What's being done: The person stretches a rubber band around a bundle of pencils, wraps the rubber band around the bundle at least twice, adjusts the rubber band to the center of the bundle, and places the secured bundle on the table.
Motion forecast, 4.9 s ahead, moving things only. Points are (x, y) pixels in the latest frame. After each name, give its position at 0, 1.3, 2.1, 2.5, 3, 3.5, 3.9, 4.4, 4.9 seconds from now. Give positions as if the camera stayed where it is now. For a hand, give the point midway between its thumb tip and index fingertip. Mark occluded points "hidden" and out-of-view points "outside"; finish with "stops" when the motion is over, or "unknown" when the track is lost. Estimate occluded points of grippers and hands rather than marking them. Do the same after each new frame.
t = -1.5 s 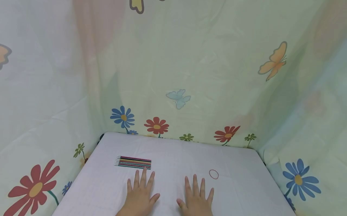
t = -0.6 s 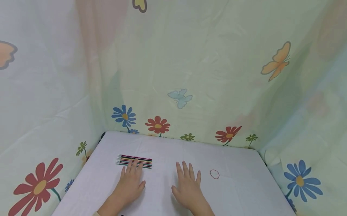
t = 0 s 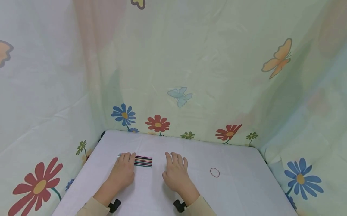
left hand: (141, 160) (134, 156) (135, 157) (134, 158) (134, 158) (134, 159) (134, 159) (136, 157) (139, 156)
right hand: (174, 161) (155, 159) (153, 160) (153, 161) (153, 161) (153, 163) (153, 161) (155, 160) (158, 158)

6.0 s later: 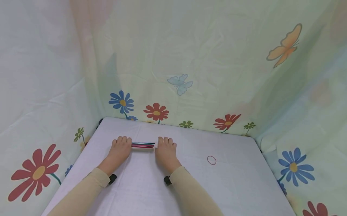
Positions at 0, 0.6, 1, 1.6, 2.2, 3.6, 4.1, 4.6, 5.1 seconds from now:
red rubber band: (211, 160) (211, 160) (211, 160) hidden hidden (204, 147) (204, 148) (200, 151) (191, 154)
right hand: (165, 144) (186, 143) (203, 148) (219, 161) (217, 161) (213, 145) (212, 144) (210, 145) (202, 148)

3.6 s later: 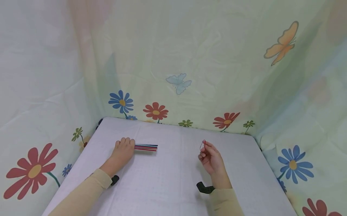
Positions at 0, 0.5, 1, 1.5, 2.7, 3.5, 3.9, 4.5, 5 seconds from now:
bundle of colored pencils: (138, 147) (138, 147) (138, 147) (140, 147) (152, 149) (151, 147) (151, 146) stops
red rubber band: (203, 146) (203, 147) (199, 150) (190, 152) (170, 152) (170, 152) (169, 150) stops
left hand: (139, 147) (139, 147) (139, 147) (141, 146) (150, 148) (151, 147) stops
right hand: (212, 143) (211, 143) (209, 144) (200, 146) (175, 148) (172, 153) (174, 154) (170, 153) (178, 148)

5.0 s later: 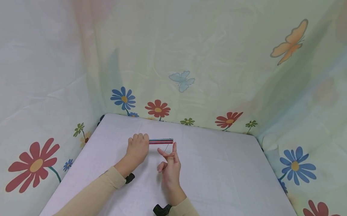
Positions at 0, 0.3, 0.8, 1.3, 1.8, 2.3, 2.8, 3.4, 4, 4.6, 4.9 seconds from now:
red rubber band: (169, 149) (170, 149) (172, 147) (170, 149) (174, 148) (176, 148) (174, 148) (175, 151) (171, 148) stops
right hand: (180, 147) (181, 147) (180, 149) (182, 147) (185, 146) (184, 145) (178, 147) (184, 148) (176, 154) (174, 149) (182, 144)

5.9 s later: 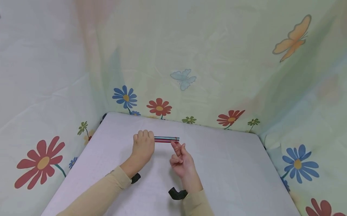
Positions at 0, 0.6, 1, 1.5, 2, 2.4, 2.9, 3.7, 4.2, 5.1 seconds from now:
bundle of colored pencils: (158, 139) (159, 142) (160, 142) (160, 142) (162, 144) (161, 142) (162, 144) (164, 145) stops
left hand: (157, 140) (159, 141) (160, 141) (160, 143) (161, 144) (160, 143) (162, 144) (163, 146) stops
right hand: (189, 143) (186, 142) (185, 142) (185, 142) (190, 141) (188, 144) (185, 147) stops

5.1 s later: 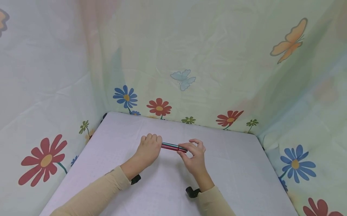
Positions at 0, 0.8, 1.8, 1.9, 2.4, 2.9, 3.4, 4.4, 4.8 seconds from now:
left hand: (165, 145) (166, 146) (167, 146) (166, 146) (168, 149) (168, 147) (169, 148) (170, 149) (172, 149)
right hand: (185, 149) (186, 149) (183, 149) (184, 149) (178, 151) (183, 149) (181, 149) (180, 149) (177, 148)

